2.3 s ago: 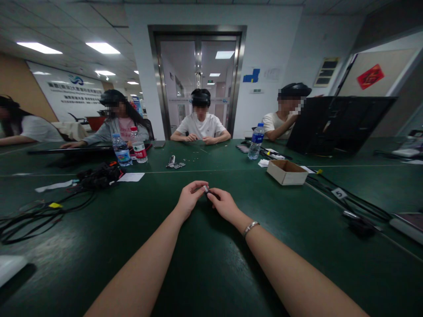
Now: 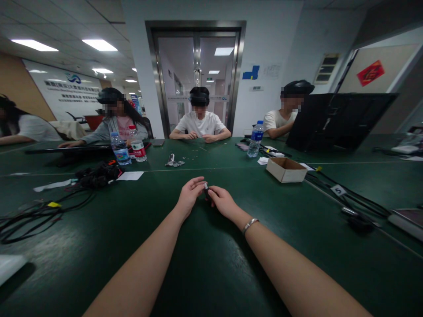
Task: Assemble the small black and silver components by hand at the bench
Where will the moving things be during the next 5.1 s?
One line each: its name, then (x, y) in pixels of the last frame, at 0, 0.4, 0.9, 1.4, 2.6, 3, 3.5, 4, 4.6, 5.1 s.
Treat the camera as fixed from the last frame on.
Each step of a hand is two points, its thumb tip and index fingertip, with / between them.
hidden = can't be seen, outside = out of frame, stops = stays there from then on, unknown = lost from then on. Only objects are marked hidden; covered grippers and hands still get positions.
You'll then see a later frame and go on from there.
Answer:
left hand: (205, 185)/(204, 178) (205, 184)/(205, 179) (207, 183)/(205, 184) (206, 184)/(206, 183) (207, 183)/(205, 185) (204, 182)/(205, 179) (207, 184)/(205, 184) (208, 185)/(207, 181) (168, 184)/(168, 187) unknown
right hand: (208, 191)/(203, 193) (208, 191)/(203, 193) (207, 192)/(203, 194) (208, 191)/(203, 192) (207, 191)/(205, 194) (208, 190)/(205, 193) (207, 192)/(204, 193) (206, 192)/(209, 186) (207, 192)/(207, 185) (208, 195)/(205, 191)

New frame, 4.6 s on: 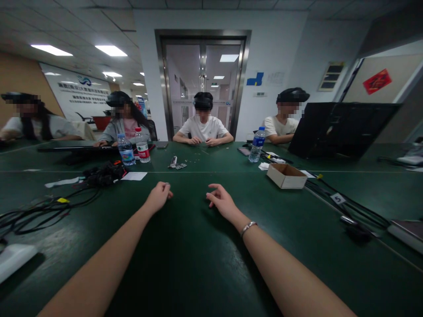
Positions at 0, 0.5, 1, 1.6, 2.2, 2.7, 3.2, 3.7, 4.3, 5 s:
black adapter block: (358, 233) (358, 233) hidden hidden (203, 202) (215, 202) (217, 199) stops
slim black and silver connector: (348, 220) (348, 220) hidden hidden hidden (199, 201) (206, 198) stops
right hand: (207, 195)/(208, 188) (208, 197)/(206, 193) (320, 211)/(323, 206) (314, 215)/(311, 215) (202, 206)/(196, 196) (213, 206)/(212, 202) (215, 203)/(212, 197) stops

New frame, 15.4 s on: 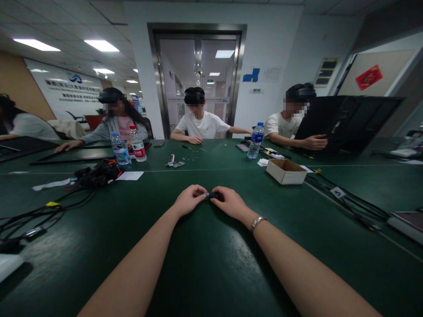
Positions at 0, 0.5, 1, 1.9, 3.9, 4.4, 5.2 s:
slim black and silver connector: (206, 194) (206, 195) (204, 194) (206, 194) hidden (342, 212) (341, 211)
left hand: (205, 196)/(206, 194) (205, 190)/(204, 199) (207, 197)/(206, 195) (207, 195)/(207, 196) (70, 216)/(52, 229) (56, 221)/(59, 227) (186, 202)/(186, 202)

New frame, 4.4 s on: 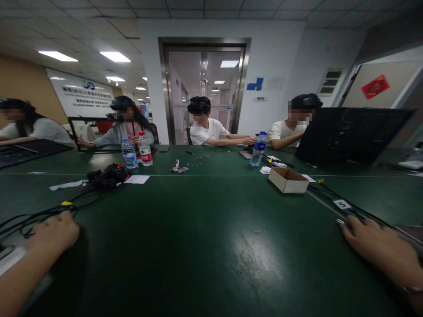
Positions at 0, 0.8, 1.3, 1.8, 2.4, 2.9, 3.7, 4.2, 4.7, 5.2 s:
small silver and black plug: hidden hidden (206, 188) (193, 189) (204, 193) stops
left hand: (71, 220)/(73, 226) (190, 207)/(190, 207) (205, 187)/(208, 188) (194, 188)/(195, 186) (204, 194)/(202, 191) (205, 195)/(203, 192) stops
right hand: (342, 223)/(345, 225) (298, 205)/(300, 193) (204, 201)/(207, 201) (211, 204)/(211, 199) (212, 202)/(211, 194) stops

